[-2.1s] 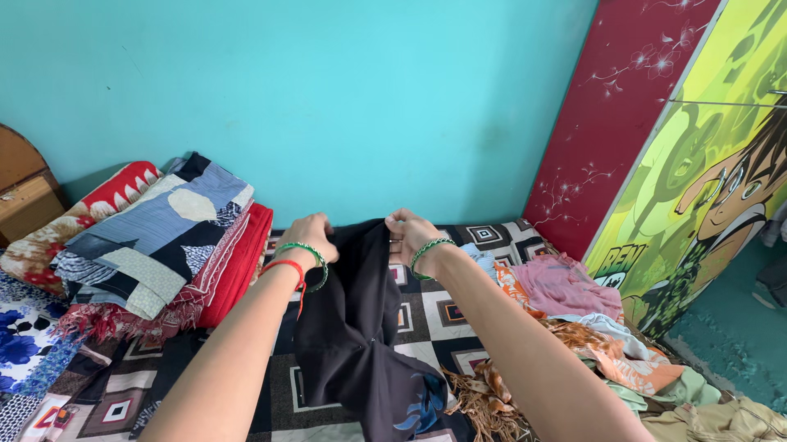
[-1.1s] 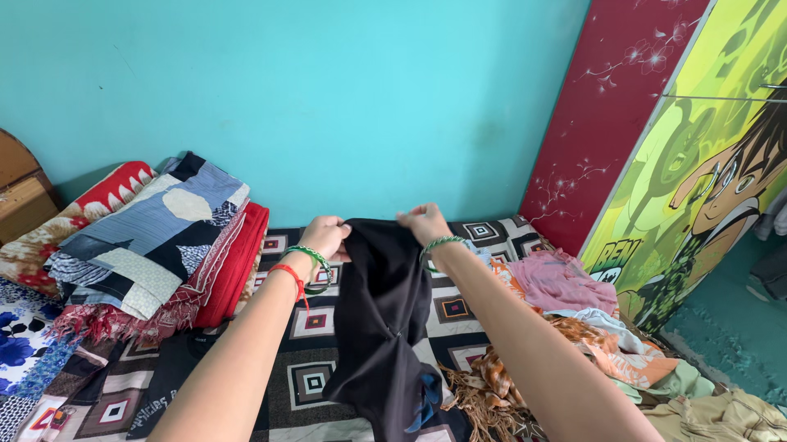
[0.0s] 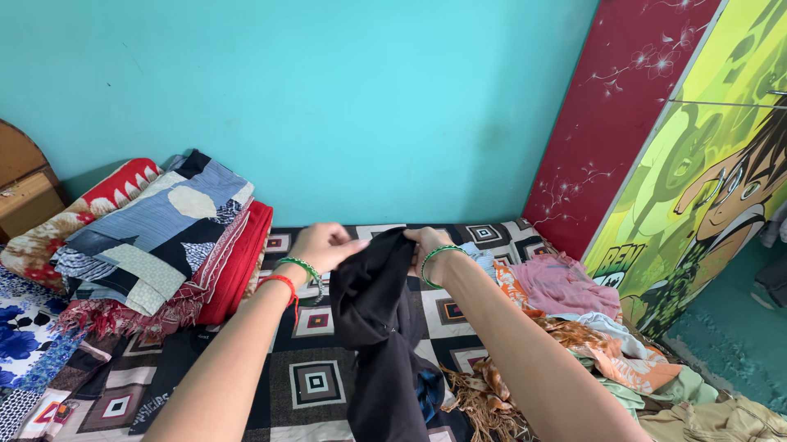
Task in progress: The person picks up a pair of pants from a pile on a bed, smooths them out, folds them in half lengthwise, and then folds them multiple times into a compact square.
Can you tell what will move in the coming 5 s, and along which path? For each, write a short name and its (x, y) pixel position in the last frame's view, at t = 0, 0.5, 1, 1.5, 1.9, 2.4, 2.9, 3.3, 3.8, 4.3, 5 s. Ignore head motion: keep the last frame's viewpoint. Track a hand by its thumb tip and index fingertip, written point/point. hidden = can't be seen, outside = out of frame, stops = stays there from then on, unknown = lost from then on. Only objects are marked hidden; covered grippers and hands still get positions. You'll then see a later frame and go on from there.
black pants with blue flame print: (381, 329) (388, 330) (358, 341) (362, 339) (375, 334) (384, 335) (372, 335) (366, 335) (365, 334) (374, 335) (370, 339)
left hand: (364, 246)/(345, 251) (360, 233)/(363, 238) (352, 221)/(335, 230) (342, 214)/(332, 221) (354, 217)/(338, 226) (354, 253)/(358, 240) (359, 221)/(347, 235) (359, 217)/(353, 231) (338, 224)/(336, 225) (368, 240)/(361, 233) (362, 217)/(360, 221)
right hand: (407, 231)/(401, 238) (405, 232)/(404, 238) (371, 267)/(376, 259) (375, 241)/(382, 248) (403, 225)/(391, 230) (409, 225)/(403, 228) (395, 237)/(399, 233) (382, 268)/(384, 250) (396, 240)/(394, 243) (398, 235)/(397, 239) (370, 253)/(380, 249)

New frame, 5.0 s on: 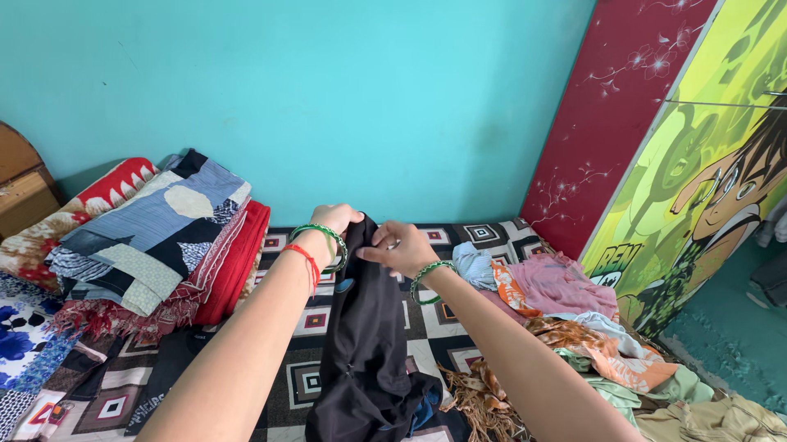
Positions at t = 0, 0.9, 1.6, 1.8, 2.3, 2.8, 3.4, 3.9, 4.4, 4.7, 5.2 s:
black pants with blue flame print: (365, 338) (374, 332) (368, 332) (367, 331) (360, 319) (376, 324) (366, 328) (370, 322) (365, 325) (365, 326) (372, 324)
left hand: (356, 215)/(355, 219) (340, 249)/(338, 255) (356, 225)/(354, 236) (364, 226)/(358, 238) (355, 237)/(324, 240) (389, 226)/(374, 230) (353, 213)/(360, 224) (359, 244)/(356, 245) (350, 211)/(355, 225) (353, 212)/(357, 226) (357, 224)/(342, 221)
right hand: (364, 251)/(375, 247) (399, 229)/(396, 236) (375, 249)/(377, 241) (379, 245)/(381, 239) (396, 202)/(396, 204) (402, 193)/(403, 196) (379, 244)/(380, 243) (406, 212)/(399, 212) (371, 237)/(387, 223) (368, 241)/(376, 232) (389, 214)/(394, 219)

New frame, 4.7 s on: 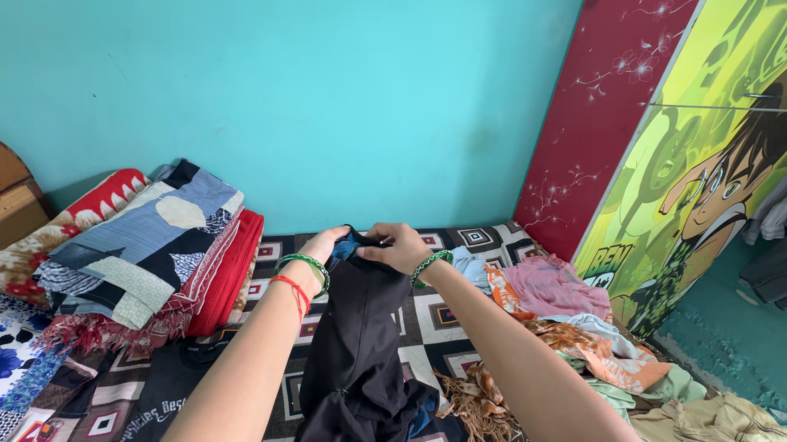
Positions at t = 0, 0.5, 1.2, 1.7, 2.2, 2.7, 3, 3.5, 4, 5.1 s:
black pants with blue flame print: (359, 340) (365, 337) (374, 332) (356, 339) (351, 341) (364, 337) (369, 340) (369, 341) (366, 345) (376, 344)
left hand: (345, 224)/(349, 239) (348, 237)/(334, 234) (352, 244)/(354, 248) (357, 230)/(342, 238) (343, 232)/(342, 243) (342, 261)/(333, 251) (373, 254)/(365, 251) (369, 271)/(365, 261) (363, 239)/(366, 250) (353, 250)/(345, 241)
right hand: (359, 254)/(368, 244) (380, 226)/(385, 231) (404, 208)/(397, 224) (397, 247)/(400, 244) (361, 263)/(369, 257) (401, 206)/(402, 215) (380, 222)/(380, 231) (383, 222)/(384, 231) (372, 270)/(386, 253) (370, 233)/(381, 236)

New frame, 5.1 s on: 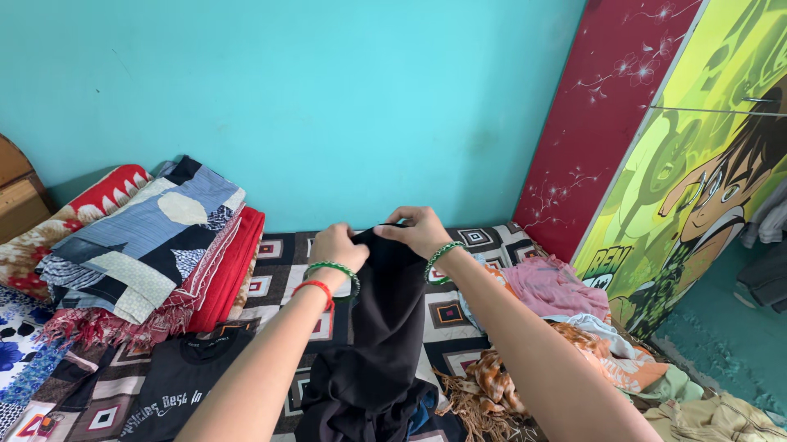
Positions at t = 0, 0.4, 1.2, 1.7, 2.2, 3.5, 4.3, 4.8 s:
black pants with blue flame print: (381, 341) (383, 346) (360, 333) (385, 319) (395, 328) (372, 341) (359, 327) (353, 321)
left hand: (360, 247)/(352, 239) (364, 241)/(366, 246) (332, 266)/(333, 275) (337, 193)/(356, 201) (337, 302)/(347, 282) (361, 271)/(361, 245) (277, 304)/(271, 288) (293, 287)/(271, 262)
right hand: (377, 231)/(387, 234) (379, 267)/(398, 233) (449, 181)/(402, 222) (398, 296)/(387, 309) (422, 236)/(404, 228) (375, 264)/(362, 253) (415, 242)/(410, 238) (410, 264)/(410, 255)

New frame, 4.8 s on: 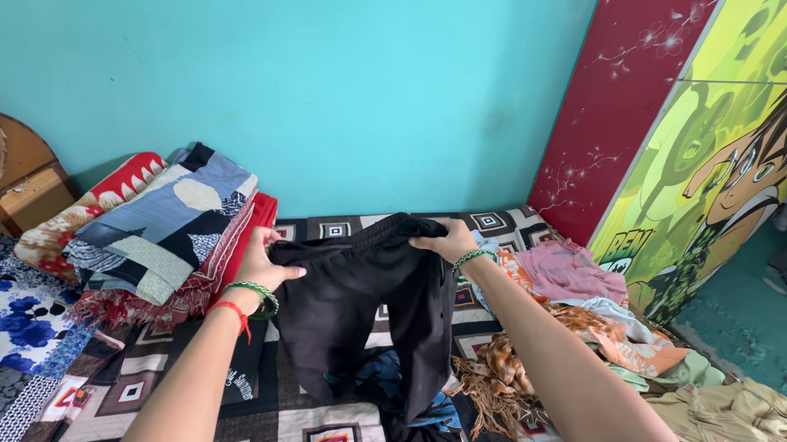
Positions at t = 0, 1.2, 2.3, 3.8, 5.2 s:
black pants with blue flame print: (363, 301) (374, 333) (352, 232) (352, 388) (348, 409)
left hand: (303, 268)/(281, 243) (347, 209)/(335, 205) (263, 190)/(259, 179) outside outside
right hand: (420, 244)/(420, 235) (374, 296)/(384, 291) (479, 222)/(466, 202) (509, 418)/(499, 413) outside

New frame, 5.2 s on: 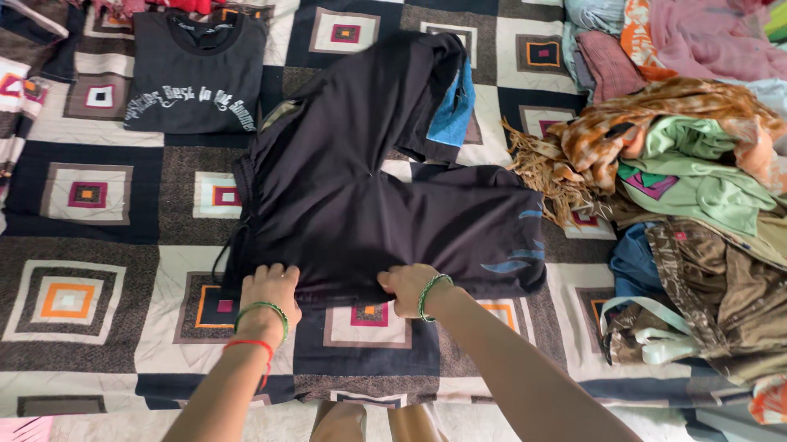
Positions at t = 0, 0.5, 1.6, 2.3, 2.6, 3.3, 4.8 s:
black pants with blue flame print: (363, 203) (359, 198) (364, 167) (347, 172) (341, 189) (330, 184) (335, 202)
left hand: (291, 301)/(292, 278) (245, 238)/(237, 232) (264, 229)/(264, 226) (241, 241)/(203, 238) (202, 236)/(172, 247) (396, 261)/(402, 232) (455, 293)/(463, 266)
right hand: (401, 304)/(387, 289) (348, 234)/(339, 219) (287, 205)/(246, 176) (271, 196)/(209, 152) (324, 213)/(286, 178) (484, 194)/(490, 175) (585, 235)/(581, 260)

